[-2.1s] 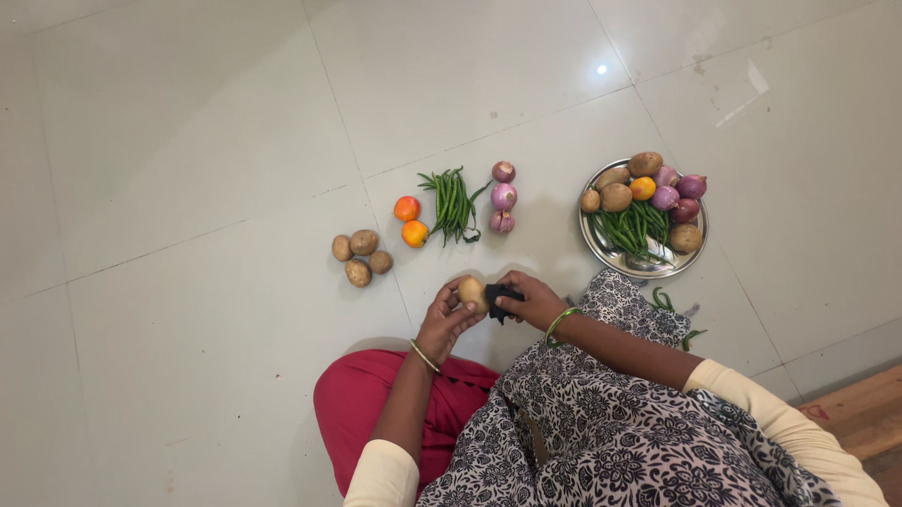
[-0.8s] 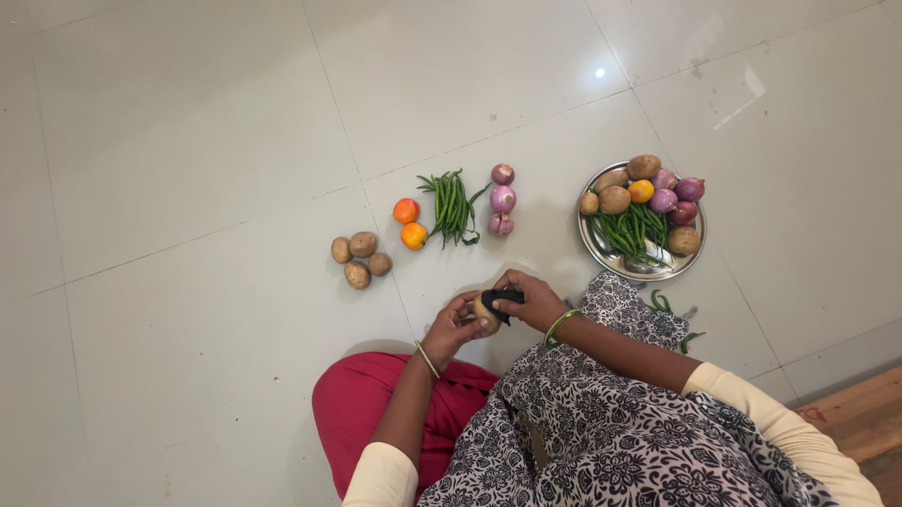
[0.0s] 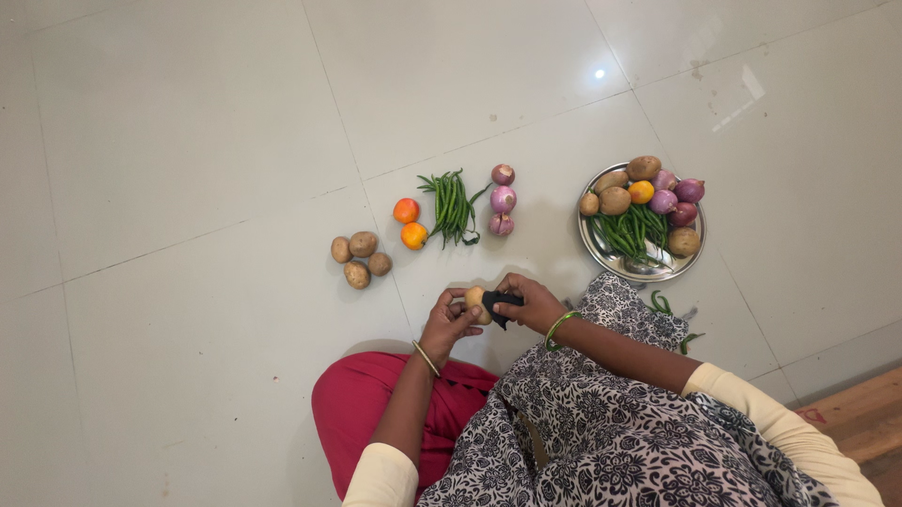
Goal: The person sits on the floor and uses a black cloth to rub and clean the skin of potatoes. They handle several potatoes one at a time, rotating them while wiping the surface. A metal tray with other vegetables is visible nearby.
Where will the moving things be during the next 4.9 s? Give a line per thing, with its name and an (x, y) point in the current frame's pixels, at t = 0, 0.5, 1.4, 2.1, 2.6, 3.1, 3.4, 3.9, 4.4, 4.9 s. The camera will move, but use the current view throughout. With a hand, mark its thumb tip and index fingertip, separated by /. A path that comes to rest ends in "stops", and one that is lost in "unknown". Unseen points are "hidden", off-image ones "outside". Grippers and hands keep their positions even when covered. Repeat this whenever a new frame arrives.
light brown potato: (478, 304) (481, 304) (494, 324) (494, 331) (499, 341) (488, 320) (477, 309) (489, 319) (472, 304) (483, 309)
left hand: (476, 310)/(471, 293) (475, 309)/(477, 286) (493, 332)/(495, 302) (491, 338)/(498, 308) (495, 347)/(501, 304) (487, 326)/(487, 311) (479, 314)/(476, 300) (488, 325)/(488, 303) (472, 308)/(464, 296) (479, 316)/(474, 296)

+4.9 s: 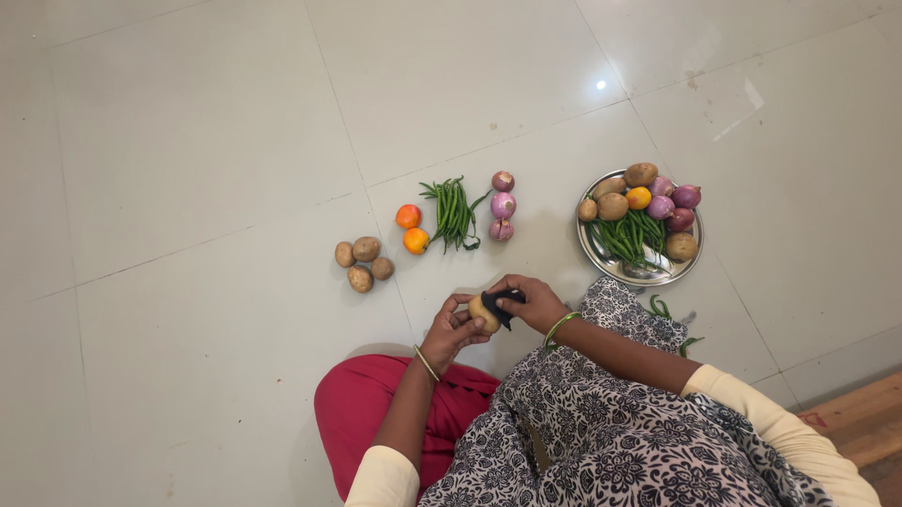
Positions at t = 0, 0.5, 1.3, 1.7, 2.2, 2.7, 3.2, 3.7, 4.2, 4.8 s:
left hand: (480, 320)/(474, 300) (480, 318)/(473, 296) (476, 317)/(467, 282) (486, 330)/(484, 291) (476, 316)/(468, 280) (488, 329)/(487, 295) (472, 315)/(464, 289) (483, 326)/(481, 298) (471, 312)/(464, 288) (481, 324)/(481, 294)

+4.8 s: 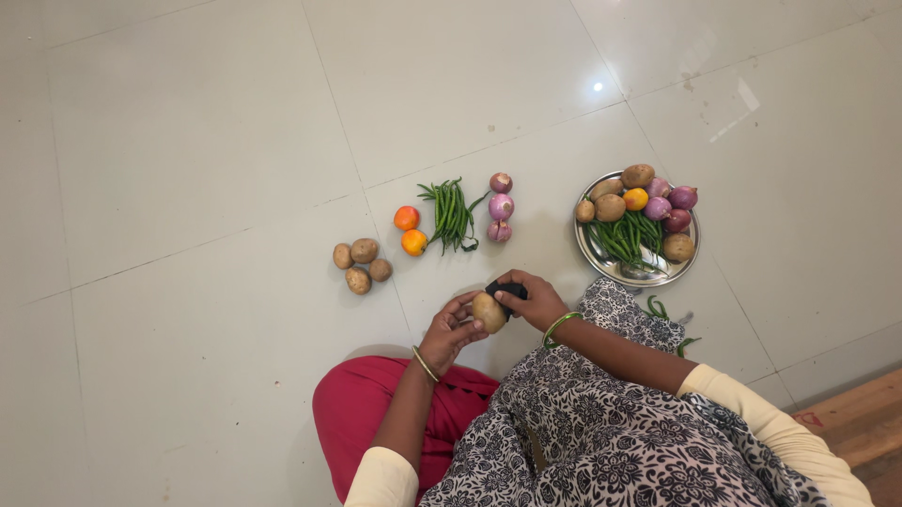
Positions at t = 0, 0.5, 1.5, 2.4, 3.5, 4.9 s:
light brown potato: (489, 311) (475, 300) (474, 299) (472, 301) (468, 298) (493, 326)
left hand: (480, 324)/(479, 294) (470, 313)/(463, 290) (467, 310)/(466, 286) (467, 310)/(468, 287) (464, 310)/(456, 284) (489, 332)/(488, 313)

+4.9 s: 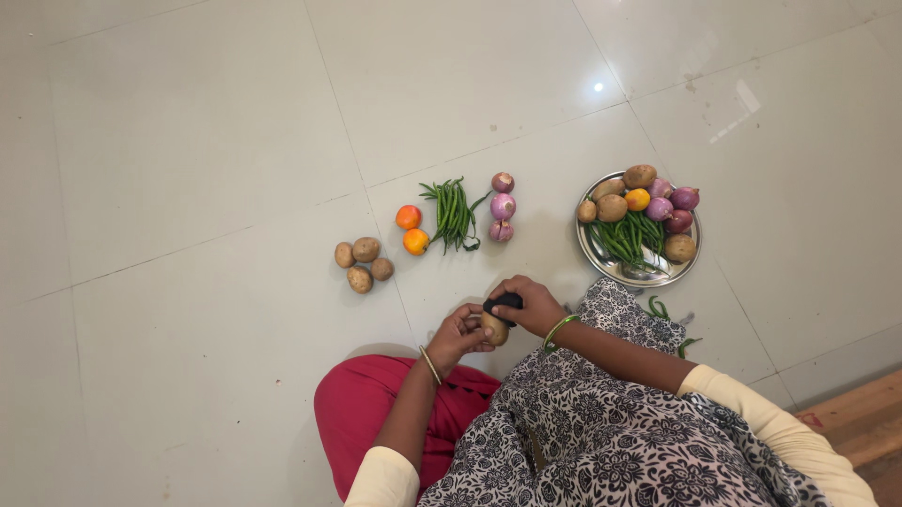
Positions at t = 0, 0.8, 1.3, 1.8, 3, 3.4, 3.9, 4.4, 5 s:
light brown potato: (493, 325) (485, 317) (476, 307) (488, 321) (459, 300) (490, 319) (464, 300) (484, 317) (456, 300)
small black cloth: (503, 304) (501, 310) (504, 306) (502, 309) (499, 303) (502, 297) (497, 298) (492, 295) (481, 298)
left hand: (489, 331)/(489, 313) (482, 320)/(479, 308) (473, 310)/(471, 299) (483, 319)/(480, 315) (445, 302)/(455, 302) (476, 321)/(480, 304) (455, 315)/(449, 288) (471, 332)/(468, 292) (445, 314)/(437, 284)
right hand: (495, 311)/(494, 300) (495, 316)/(493, 303) (496, 305)/(498, 296) (494, 315)/(494, 302) (490, 305)/(485, 289) (493, 304)/(486, 287) (490, 303)/(481, 284) (484, 303)/(475, 282) (489, 316)/(467, 293)

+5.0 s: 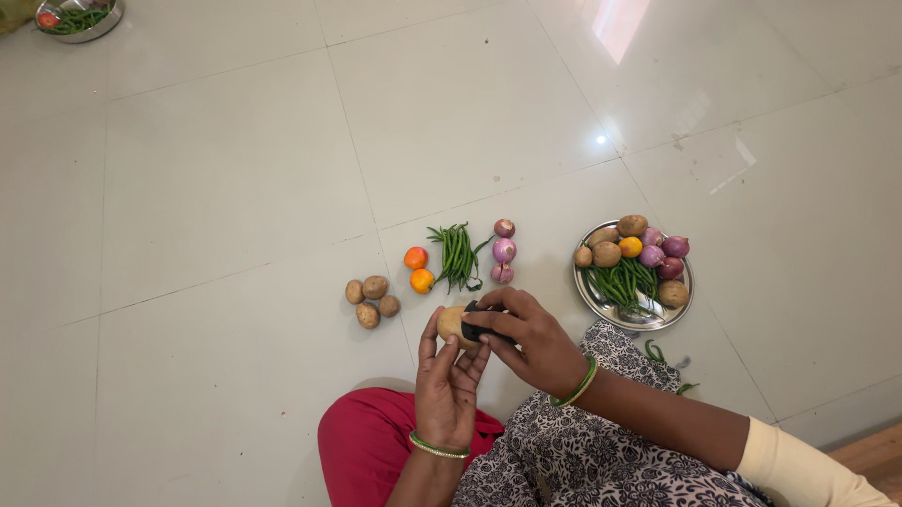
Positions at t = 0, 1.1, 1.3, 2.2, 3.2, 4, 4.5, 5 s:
light brown potato: (459, 327) (486, 350) (481, 344) (481, 345) (462, 332) (468, 335) (466, 335) (481, 338)
left hand: (449, 339)/(442, 311) (472, 355)/(468, 329) (469, 355)/(464, 328) (471, 354)/(466, 323) (447, 336)/(457, 326) (455, 337)/(462, 333) (463, 334)/(458, 331) (487, 343)/(475, 325)

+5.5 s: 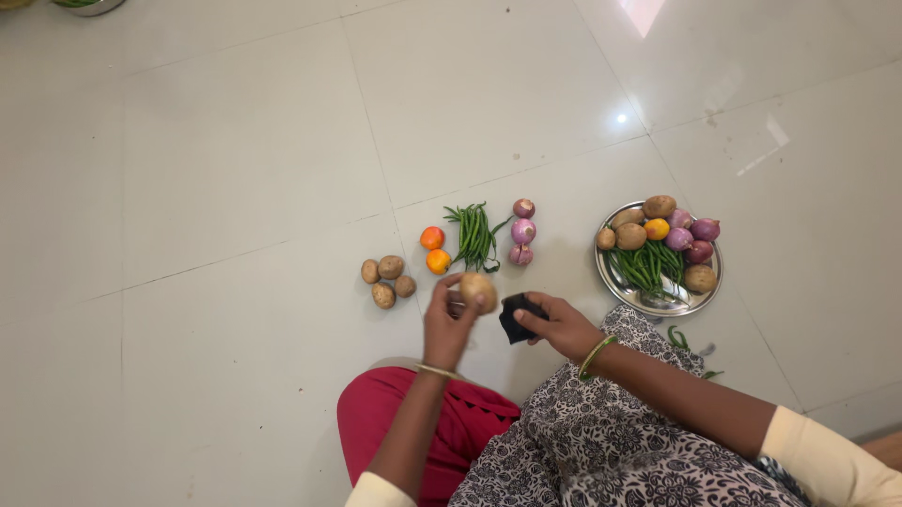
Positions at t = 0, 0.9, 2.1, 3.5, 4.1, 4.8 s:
light brown potato: (478, 293) (448, 302) (502, 317) (492, 326) (483, 310) (486, 301)
small black cloth: (521, 317) (532, 322) (505, 299) (502, 311) stops
left hand: (482, 298)/(465, 279) (443, 299)/(441, 294) (490, 313)/(499, 299) (483, 317)/(490, 300) (476, 312)/(478, 298) (484, 303)/(476, 296)
right hand: (517, 315)/(507, 311) (533, 323)/(532, 313) (519, 306)/(502, 293) (503, 319)/(499, 309) (501, 315)/(502, 304) (503, 314)/(508, 305)

